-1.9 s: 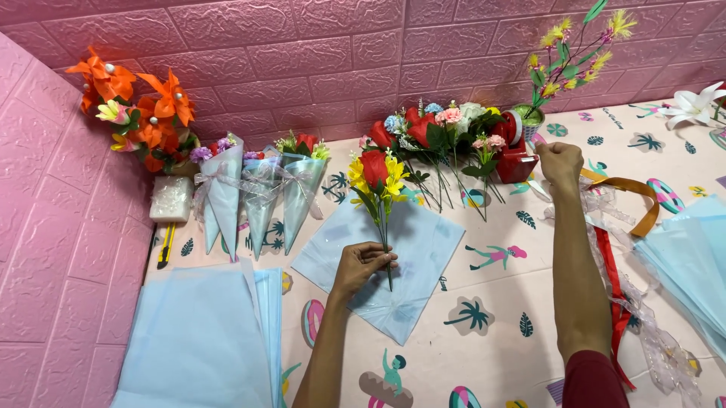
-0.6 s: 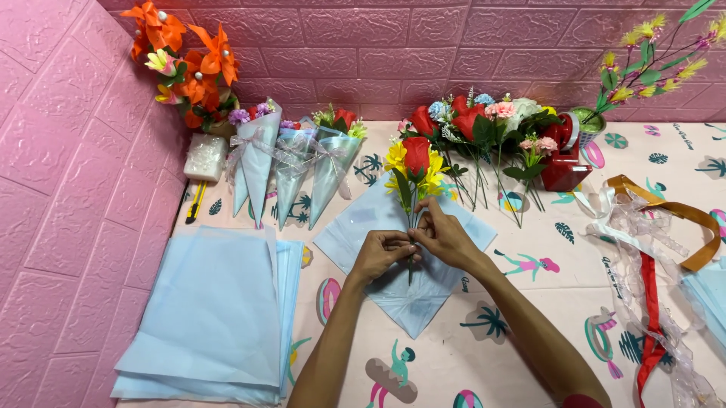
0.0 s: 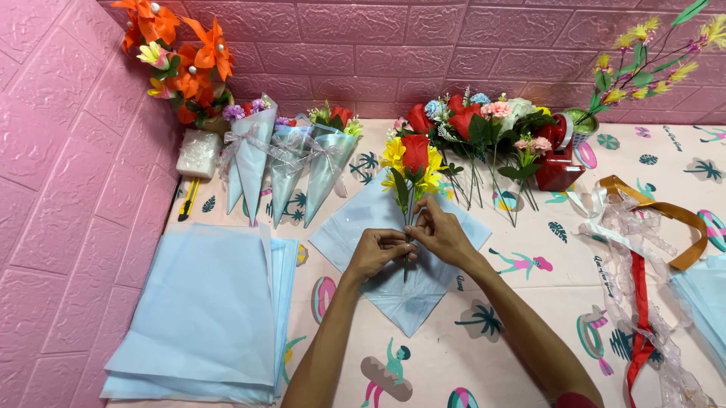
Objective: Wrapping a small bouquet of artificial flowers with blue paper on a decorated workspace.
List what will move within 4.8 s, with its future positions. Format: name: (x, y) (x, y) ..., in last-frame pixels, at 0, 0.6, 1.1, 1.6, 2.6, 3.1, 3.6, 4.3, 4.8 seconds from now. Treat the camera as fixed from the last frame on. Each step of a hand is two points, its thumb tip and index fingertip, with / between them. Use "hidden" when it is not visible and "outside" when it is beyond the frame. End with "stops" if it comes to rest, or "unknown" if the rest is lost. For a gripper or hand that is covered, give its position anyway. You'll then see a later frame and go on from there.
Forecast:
right hand: (409, 230)/(415, 215) (406, 232)/(422, 231) (395, 245)/(389, 222) (397, 237)/(400, 230) (404, 229)/(402, 231) (404, 232)/(405, 228) (414, 227)/(404, 228) (407, 225)/(405, 231) (407, 232)/(411, 229)

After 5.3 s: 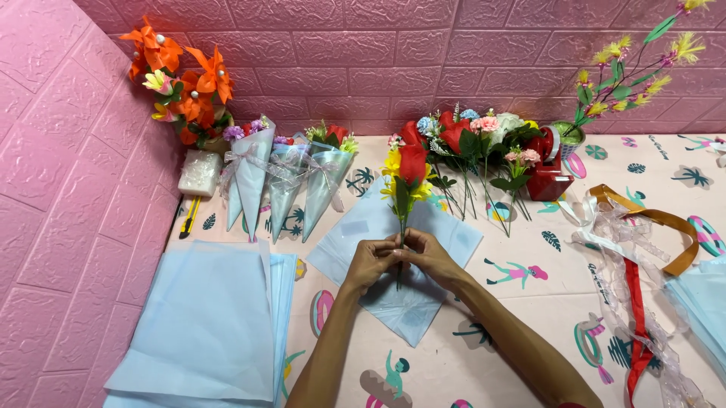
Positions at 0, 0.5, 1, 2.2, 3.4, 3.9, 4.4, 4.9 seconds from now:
red rose and yellow flower bouquet: (407, 185) (386, 186) (383, 198) (383, 201) (388, 214) stops
left hand: (407, 251)/(407, 246) (406, 251)/(407, 241) (390, 239)/(388, 229) (395, 237)/(389, 230) (393, 259)/(388, 227) (395, 254)/(389, 231) (395, 255)/(387, 226) (403, 256)/(386, 231)
right hand: (388, 252)/(391, 244) (408, 227)/(390, 235) (388, 248)/(386, 250) (387, 254)/(388, 258) (394, 271)/(386, 245) stops

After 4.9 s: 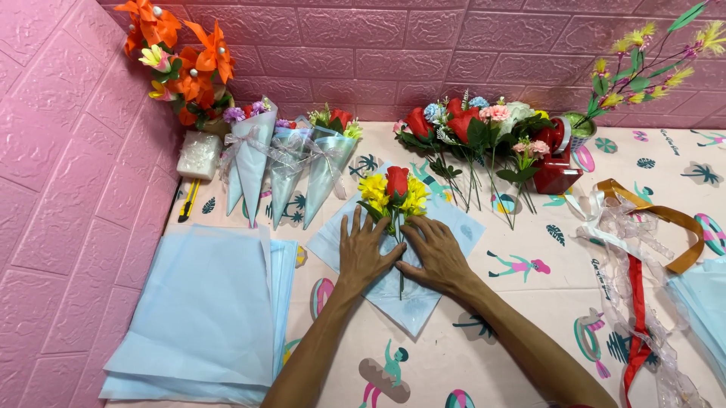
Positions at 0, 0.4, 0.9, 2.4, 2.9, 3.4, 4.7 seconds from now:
left hand: (406, 245)/(390, 219) (407, 242)/(388, 214) (399, 245)/(395, 210) (397, 251)/(395, 227) (398, 257)/(397, 225) (402, 272)/(400, 230) (402, 272)/(400, 229)

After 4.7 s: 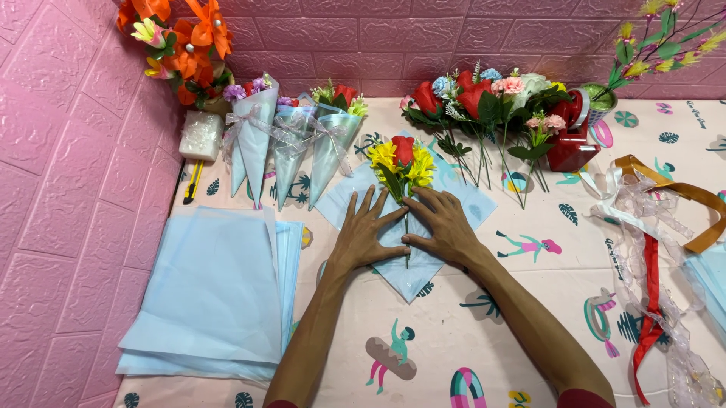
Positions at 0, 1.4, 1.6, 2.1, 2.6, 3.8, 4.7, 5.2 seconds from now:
right hand: (402, 236)/(402, 198) (609, 151)/(611, 149) (596, 143)/(586, 142) (598, 147)/(593, 154) (604, 162)/(601, 160) (403, 232)/(403, 208) (412, 236)/(420, 229) (416, 237)/(420, 231)

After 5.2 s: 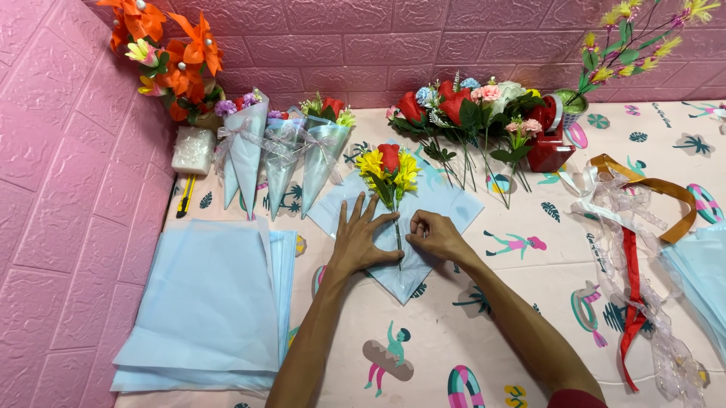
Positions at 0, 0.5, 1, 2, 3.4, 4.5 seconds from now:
right hand: (409, 240)/(412, 234) (399, 238)/(409, 234) (397, 238)/(409, 237) (395, 233)/(409, 236) (404, 238)/(410, 233) (398, 233)/(409, 236)

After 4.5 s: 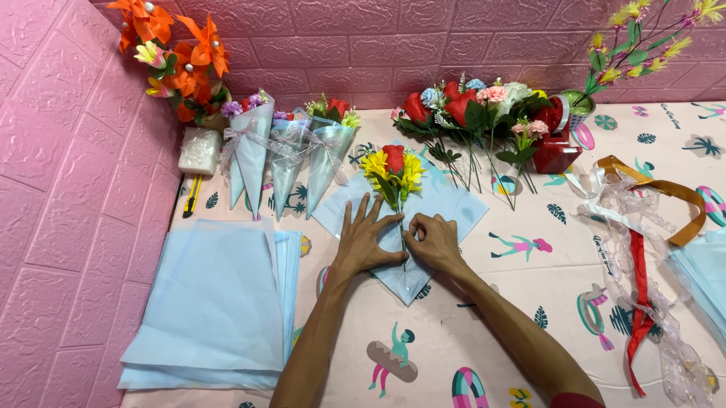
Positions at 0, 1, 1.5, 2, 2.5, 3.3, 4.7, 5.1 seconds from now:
left hand: (409, 257)/(404, 215) (411, 259)/(405, 215) (412, 258)/(406, 215) (411, 250)/(406, 214) (412, 249)/(405, 214) (411, 248)/(405, 213) (408, 242)/(405, 213) (395, 278)/(394, 217)
right hand: (402, 233)/(413, 237) (413, 304)/(407, 283) (415, 264)/(418, 266) (419, 259)/(428, 265) (420, 260)/(432, 264) (413, 265)/(409, 257) (408, 261)/(409, 253) (410, 266)/(411, 252)

